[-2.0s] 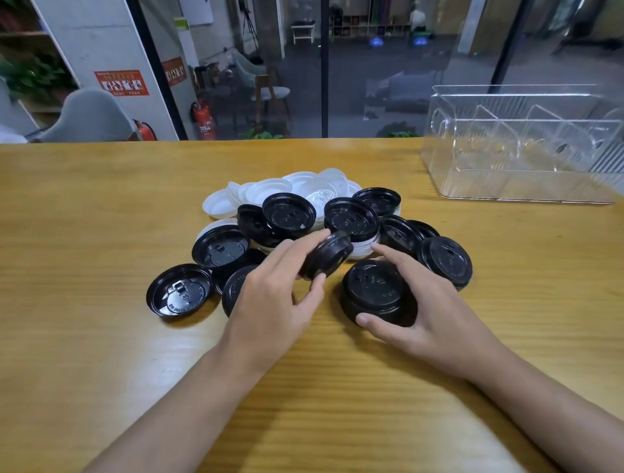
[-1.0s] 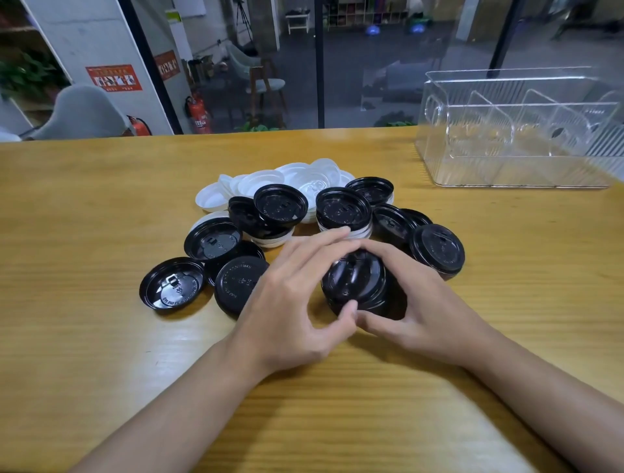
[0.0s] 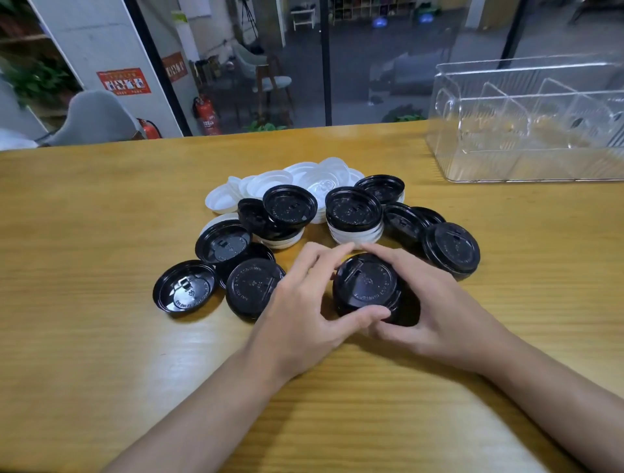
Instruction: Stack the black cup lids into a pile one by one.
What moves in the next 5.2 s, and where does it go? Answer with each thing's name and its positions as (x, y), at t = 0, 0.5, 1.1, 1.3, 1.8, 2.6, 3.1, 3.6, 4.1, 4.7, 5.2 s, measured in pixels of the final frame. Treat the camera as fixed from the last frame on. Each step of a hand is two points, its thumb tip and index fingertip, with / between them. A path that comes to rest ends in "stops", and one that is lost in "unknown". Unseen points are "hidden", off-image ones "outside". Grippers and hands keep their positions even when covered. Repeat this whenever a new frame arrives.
black cup lid: (253, 287) (253, 287) (253, 287) (253, 287) (253, 287) (249, 280) (317, 266) (320, 272) (318, 274) stops
left hand: (385, 310)/(356, 245) (377, 303)/(358, 240) (380, 297)/(363, 252) (377, 295)/(361, 251) (372, 292)/(353, 242) (281, 292)/(256, 241) (318, 288)/(323, 234) (300, 293)/(325, 261) (331, 282)/(314, 254) (304, 289)/(319, 246) (331, 288)/(317, 242)
right hand: (365, 323)/(360, 243) (366, 316)/(363, 240) (361, 326)/(358, 249) (360, 325)/(357, 250) (362, 319)/(360, 244) (320, 315)/(316, 241) (331, 310)/(320, 240) (325, 311)/(316, 243) (322, 312)/(319, 246) (327, 315)/(317, 235) (330, 316)/(316, 244)

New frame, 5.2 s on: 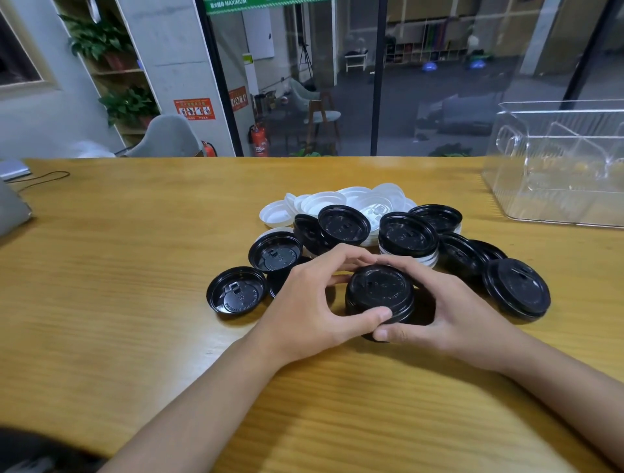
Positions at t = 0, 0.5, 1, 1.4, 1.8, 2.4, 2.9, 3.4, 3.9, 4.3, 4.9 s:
black cup lid: (380, 289) (381, 288) (374, 307) (374, 307) (374, 307) (374, 307) hidden hidden hidden hidden hidden
black cup lid: (276, 252) (276, 252) (276, 252) (276, 252) (284, 248) (294, 237) (329, 262) (328, 278) (343, 276) (344, 276) (348, 280)
left hand: (384, 309)/(373, 260) (382, 317)/(374, 265) (325, 269)/(310, 251) (320, 275)/(302, 259) (289, 267)/(302, 255) (287, 246)/(286, 225) (304, 254)/(312, 236) (353, 288)/(329, 260) (352, 295)/(334, 254) (340, 301)/(333, 240) (335, 297)/(330, 244)
right hand: (380, 338)/(370, 262) (376, 338)/(375, 265) (373, 338)/(376, 265) (358, 329)/(355, 265) (343, 322)/(342, 266) (339, 313)/(340, 250) (338, 313)/(343, 238) (333, 323)/(334, 259) (339, 318)/(339, 261) (341, 319)/(337, 257) (340, 329)/(339, 246)

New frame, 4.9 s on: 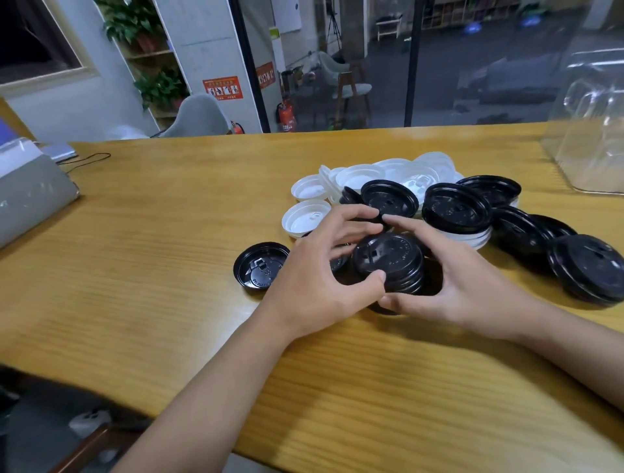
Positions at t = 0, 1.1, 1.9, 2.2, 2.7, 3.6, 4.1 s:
black cup lid: (333, 257) (322, 252) (329, 239) (323, 238) (334, 232) (383, 246) (387, 251)
left hand: (375, 273)/(370, 217) (334, 241)/(331, 236) (330, 263)/(335, 235) (333, 259)/(324, 237) (323, 224)/(326, 198) (386, 266)/(379, 224) (391, 255)/(377, 219)
right hand: (381, 307)/(379, 220) (382, 299)/(374, 235) (387, 292)/(378, 229) (387, 292)/(378, 228) (383, 291)/(380, 218) (380, 294)/(381, 217) (382, 292)/(381, 224)

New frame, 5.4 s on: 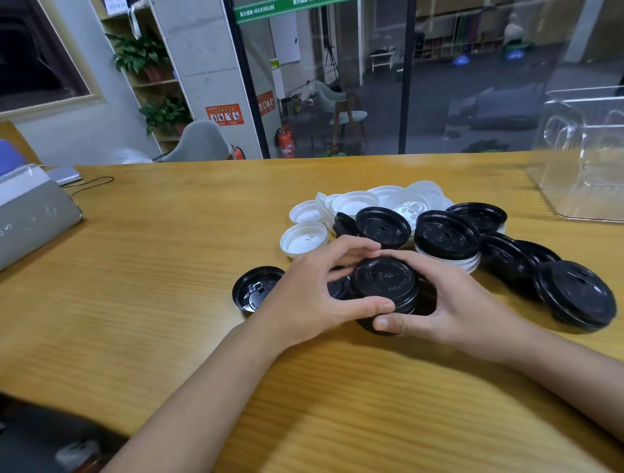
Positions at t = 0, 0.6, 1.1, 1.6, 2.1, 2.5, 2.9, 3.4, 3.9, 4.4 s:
black cup lid: (339, 286) (326, 278) (319, 265) (321, 251) (367, 264) (381, 275) (384, 275) (385, 276) (383, 278) (381, 281)
black cup lid: (258, 290) (258, 290) (258, 290) (258, 290) (258, 290) (258, 290) (258, 290) (258, 290) (258, 290) (270, 294)
left hand: (384, 304)/(376, 248) (345, 274)/(334, 279) (328, 275)/(330, 255) (325, 242)/(314, 208) (363, 257)/(356, 245) (373, 271)/(369, 252) (375, 293)/(371, 235) (402, 298)/(377, 257) (403, 303)/(377, 264) (309, 302)/(300, 266)
right hand: (377, 327)/(368, 257) (376, 321)/(369, 261) (380, 319)/(374, 263) (379, 315)/(373, 262) (379, 322)/(378, 234) (376, 319)/(371, 251) (379, 324)/(379, 234) (377, 326)/(372, 246) (381, 323)/(375, 246) (368, 321)/(366, 253)

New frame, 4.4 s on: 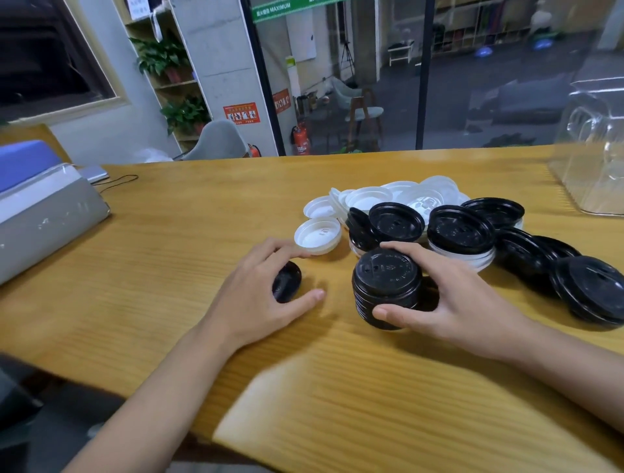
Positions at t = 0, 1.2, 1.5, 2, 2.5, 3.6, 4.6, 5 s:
black cup lid: (283, 282) (363, 242) (377, 258) (385, 263) (389, 265) (397, 268) (453, 279) (453, 279)
left hand: (321, 293)/(312, 259) (367, 261)/(343, 216) (383, 277)/(367, 232) (373, 282)/(373, 232) (404, 291)/(383, 242) (403, 289)/(393, 246) (385, 246)/(380, 238) (399, 241)/(381, 232)
right hand: (377, 312)/(377, 247) (378, 314)/(377, 254) (379, 311)/(381, 234) (378, 307)/(378, 240) (380, 310)/(386, 227) (389, 311)/(387, 243) (439, 333)/(437, 257) (439, 324)/(439, 251)

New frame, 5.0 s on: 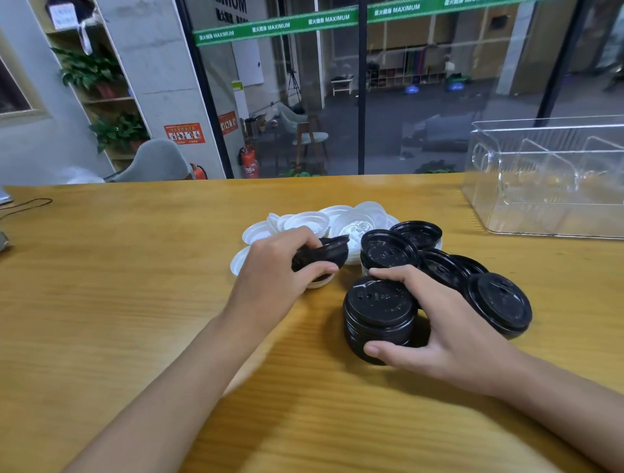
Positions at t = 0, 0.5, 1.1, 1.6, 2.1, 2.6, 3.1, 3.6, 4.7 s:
black cup lid: (321, 254) (356, 264) (379, 297) (379, 288) (371, 273) (373, 290) (384, 293) stops
left hand: (334, 267)/(316, 258) (337, 239)/(338, 237) (395, 312)/(377, 275) (361, 308)/(373, 243) (348, 277)/(354, 242) (386, 299)/(372, 255) (375, 309)/(375, 247) (388, 323)/(375, 251) (326, 278)/(335, 258)
right hand: (371, 351)/(370, 276) (371, 345)/(375, 264) (371, 343)/(374, 264) (373, 342)/(377, 261) (377, 347)/(382, 253) (375, 345)/(378, 264) (375, 345)/(381, 263) (373, 346)/(379, 261) (379, 344)/(376, 271)

